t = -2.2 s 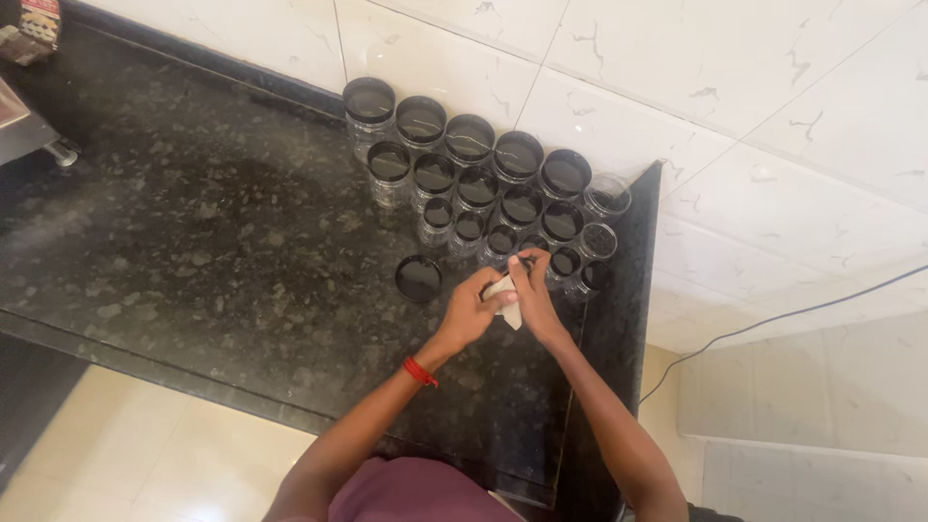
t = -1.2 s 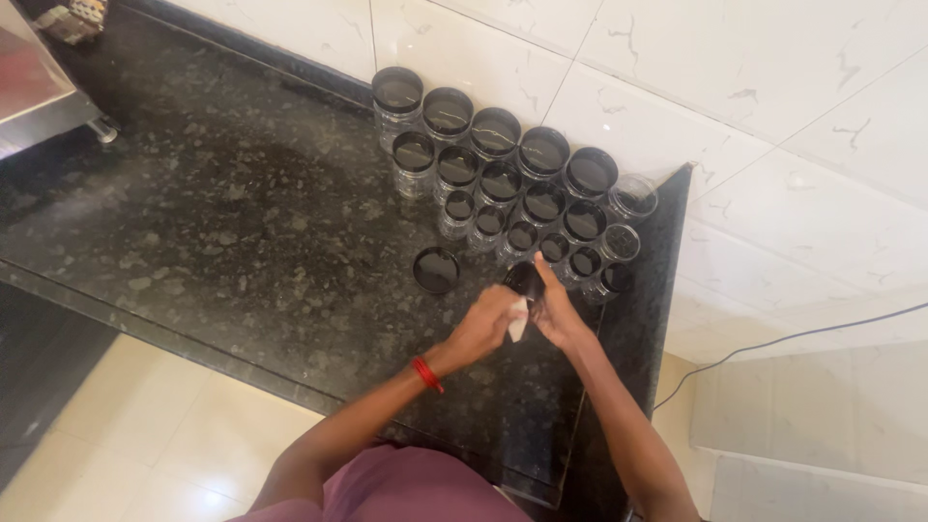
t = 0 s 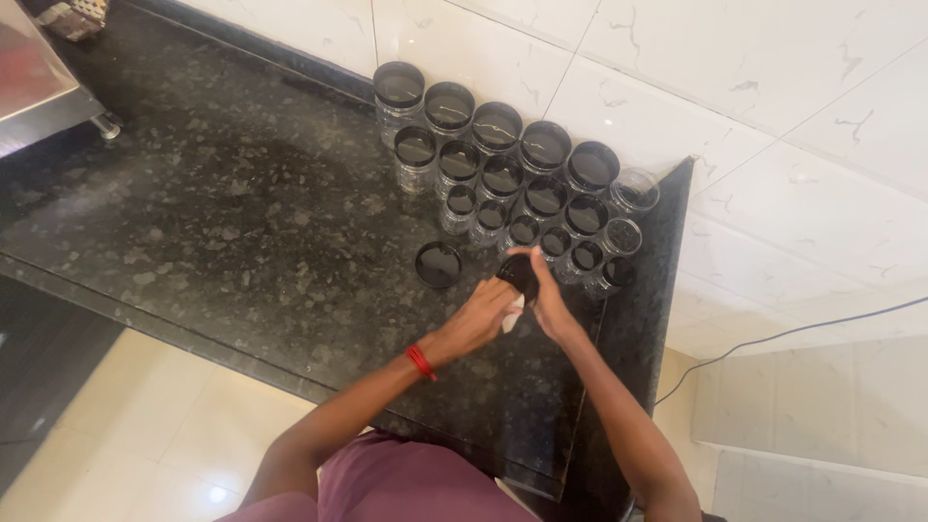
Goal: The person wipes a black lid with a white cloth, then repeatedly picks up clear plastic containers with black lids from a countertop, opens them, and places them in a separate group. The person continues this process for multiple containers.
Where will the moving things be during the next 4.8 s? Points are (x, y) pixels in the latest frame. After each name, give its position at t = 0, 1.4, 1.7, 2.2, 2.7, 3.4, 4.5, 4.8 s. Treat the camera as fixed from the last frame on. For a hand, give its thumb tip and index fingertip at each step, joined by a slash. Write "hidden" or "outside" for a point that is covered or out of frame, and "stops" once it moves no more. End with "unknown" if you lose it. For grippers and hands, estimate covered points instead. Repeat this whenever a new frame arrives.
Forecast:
white cloth: (512, 313) (530, 303) (513, 295) (526, 275) (538, 282) (524, 303) (535, 253) (529, 247)
left hand: (510, 309)/(524, 290) (527, 299)/(536, 289) (497, 299)/(524, 287) (510, 298)/(527, 284) (531, 297)/(539, 289) (515, 294)/(527, 284) (523, 286)/(538, 266) (517, 271)/(530, 252)
right hand: (541, 251)/(512, 253) (552, 253)/(536, 244) (556, 242)/(521, 257) (554, 248)/(519, 258) (552, 255)/(517, 270) (549, 250)/(528, 252) (547, 245)/(514, 265) (555, 241)/(518, 261)

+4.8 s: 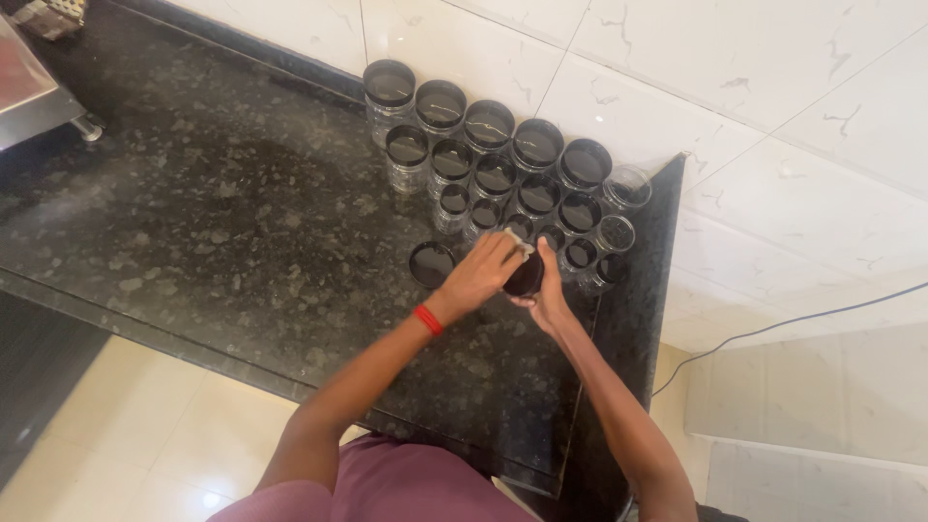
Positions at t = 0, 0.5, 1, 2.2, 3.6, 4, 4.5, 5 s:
medium black lid: (525, 273) (533, 265) (524, 270) (520, 261) (633, 230) (622, 228) stops
white cloth: (521, 245) (536, 281) (521, 257) (519, 289) (553, 248) (555, 245) (551, 243) (426, 305)
left hand: (509, 270)/(522, 251) (532, 289)/(539, 280) (523, 285)/(531, 276) (515, 273)/(521, 273) (604, 253)/(613, 244) (594, 248)/(608, 238) (605, 243)/(610, 235) (461, 274)/(460, 266)
right hand: (546, 239)/(510, 259) (557, 241)/(520, 258) (546, 245)/(511, 260) (537, 264)/(511, 248) (502, 310)/(503, 307) (503, 310)/(512, 305) (505, 310)/(508, 307) (503, 302)/(516, 303)

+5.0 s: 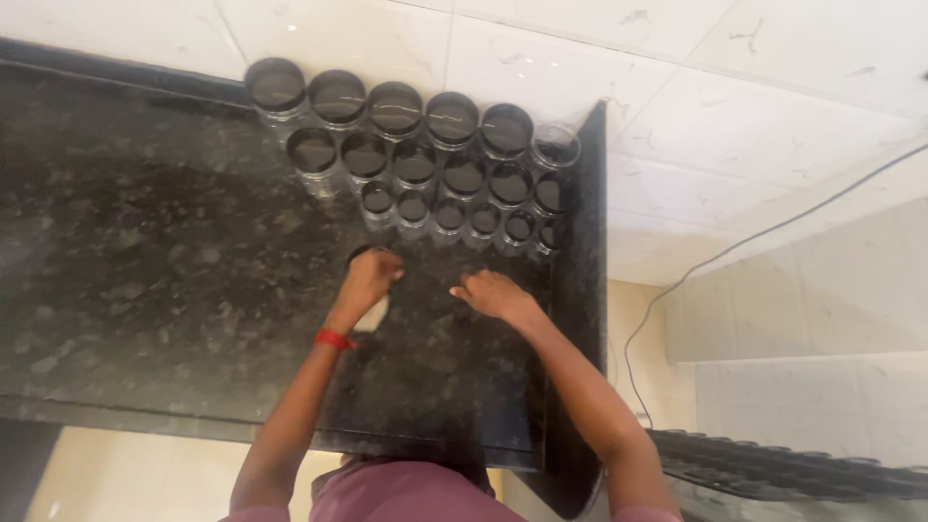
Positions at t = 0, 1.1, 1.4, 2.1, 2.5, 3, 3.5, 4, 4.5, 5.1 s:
large black lid: (365, 260) (446, 268) (454, 260) (481, 262) (475, 254) stops
white cloth: (373, 313) (376, 287) (402, 246) (449, 236) (468, 249) (466, 249) (467, 246) (473, 257) (470, 249) (447, 234)
left hand: (403, 273)/(400, 264) (337, 262)/(354, 258) (385, 257)/(386, 247) (462, 272)/(472, 240) (484, 286)/(491, 249) (482, 279)/(490, 244) (485, 277)/(491, 242) (490, 290)/(499, 256) (490, 275)/(499, 238) (437, 242)/(447, 216)
right hand: (453, 291)/(468, 287) (462, 231)/(422, 235) (480, 225)/(432, 241) (493, 228)/(459, 229) (498, 221)/(453, 225) (502, 222)/(465, 227) (499, 222)/(457, 224) (506, 223)/(462, 221) (508, 227)/(461, 227) (484, 244)/(471, 224)

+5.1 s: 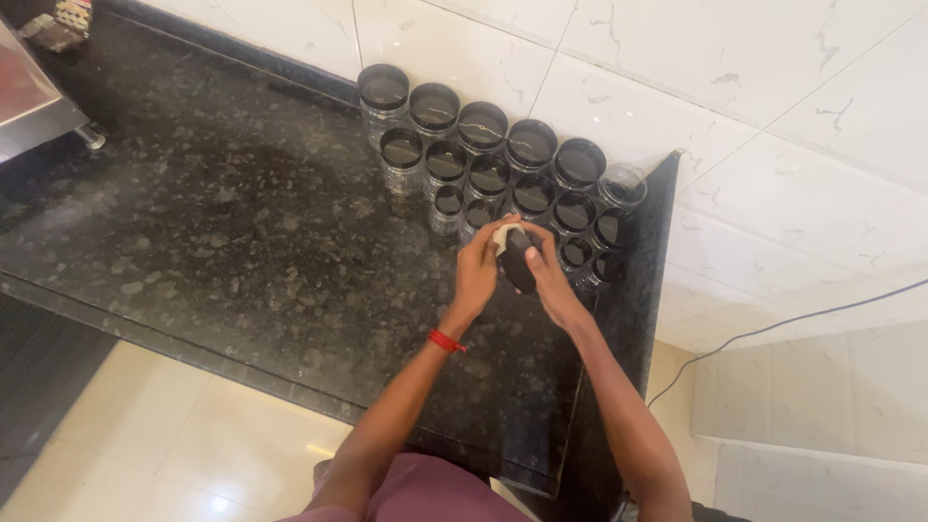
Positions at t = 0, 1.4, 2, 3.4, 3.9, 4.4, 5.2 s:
white cloth: (505, 236) (495, 267) (519, 283) (485, 294) (504, 304) (509, 296) (483, 279)
left hand: (494, 242)/(508, 221) (502, 266)/(497, 260) (516, 286)/(518, 276) (480, 309)/(496, 299) (493, 312)/(505, 300) (501, 305)/(507, 296) (474, 306)/(493, 297)
right hand: (536, 253)/(526, 236) (524, 245)/(516, 241) (538, 242)/(530, 228) (530, 240)/(493, 254) (541, 240)/(506, 249) (530, 239)/(501, 239) (530, 241)/(503, 254)

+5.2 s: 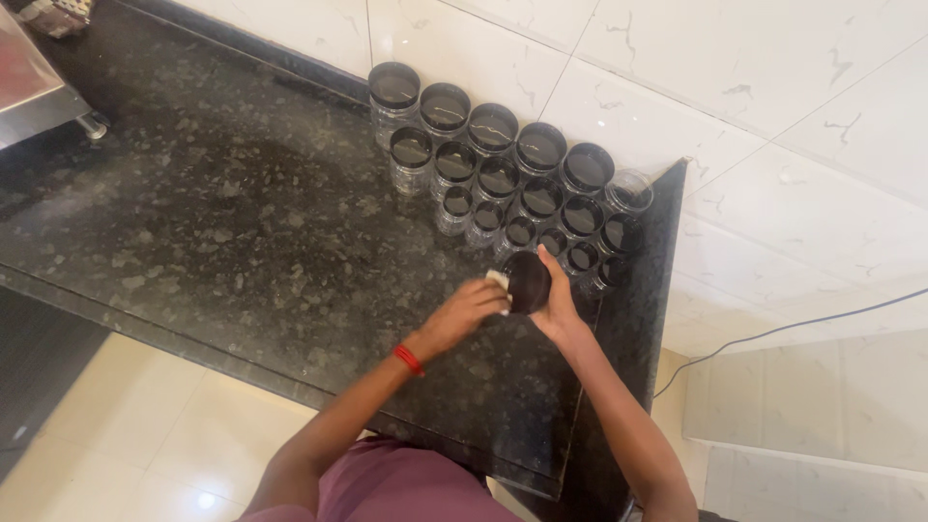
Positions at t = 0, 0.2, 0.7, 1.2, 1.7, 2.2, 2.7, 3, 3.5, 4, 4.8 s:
large black lid: (525, 281) (525, 275) (520, 280) (528, 275) (528, 281) (529, 280) (531, 276) (528, 276) (513, 281) (509, 278) (579, 258)
white cloth: (499, 284) (497, 273) (521, 288) (513, 277) (525, 262) (522, 261) (522, 261) (539, 272) (500, 254) (514, 320) (537, 292)
left hand: (489, 312)/(509, 303) (476, 292)/(503, 275) (507, 307)/(526, 294) (503, 279)/(512, 267) (518, 261)/(521, 256) (511, 266)/(522, 260) (509, 272)/(517, 262) (531, 277)/(540, 272) (490, 285)/(500, 268) (517, 305)/(522, 305) (539, 288)/(553, 274)
right hand: (545, 247)/(517, 259) (556, 243)/(521, 246) (551, 248)/(507, 247) (547, 248)/(519, 235) (543, 245)/(506, 256) (553, 251)/(513, 248) (559, 247)/(518, 243) (549, 248)/(510, 246) (535, 251)/(499, 252) (525, 260)/(499, 254) (616, 242)/(568, 233)

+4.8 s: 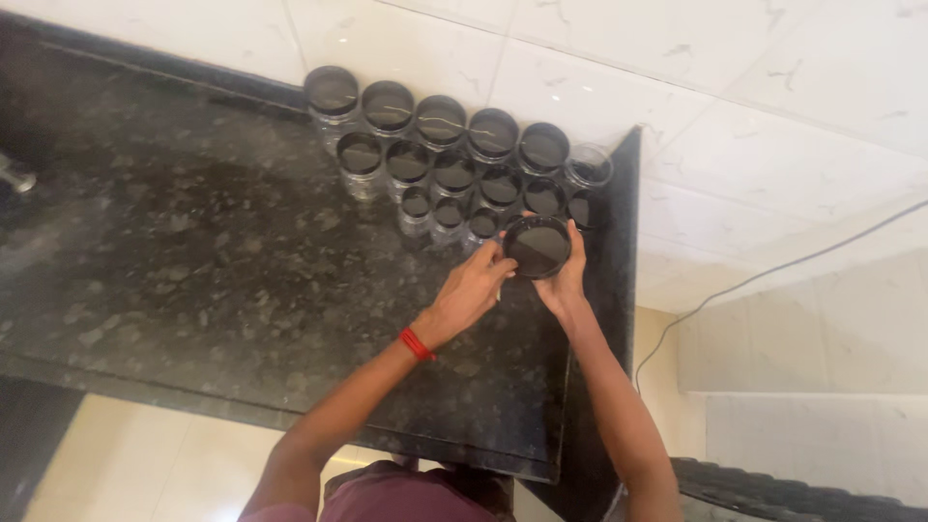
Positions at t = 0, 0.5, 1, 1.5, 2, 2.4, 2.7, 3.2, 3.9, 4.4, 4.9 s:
large black lid: (536, 246) (606, 157) (598, 154) (591, 161) stops
white cloth: (499, 287) hidden hidden hidden (417, 285) (283, 242) (241, 251) stops
small clear jar with black lid: (415, 210) (415, 210) (415, 210) (415, 210) (415, 210) (415, 210) (415, 210) (415, 210) (415, 210) (404, 217) (403, 247)
left hand: (503, 280)/(515, 264) (576, 200)/(587, 190) (579, 184)/(581, 181) (580, 202)/(585, 184) (424, 274)/(421, 269) (292, 240)/(274, 223) (337, 285)/(337, 270) (393, 355)/(401, 351) (392, 352)/(397, 345) (412, 241)/(391, 199) (416, 269)/(399, 229)
right hand: (574, 222)/(526, 218) (492, 270)/(503, 274) (486, 289)/(493, 286) (489, 295)/(492, 295) (466, 312)/(469, 307) (464, 326)/(465, 324) (491, 311)/(488, 307) (541, 278)/(579, 270) (541, 285)/(580, 279) (503, 318)/(513, 307) (491, 317)/(500, 304)

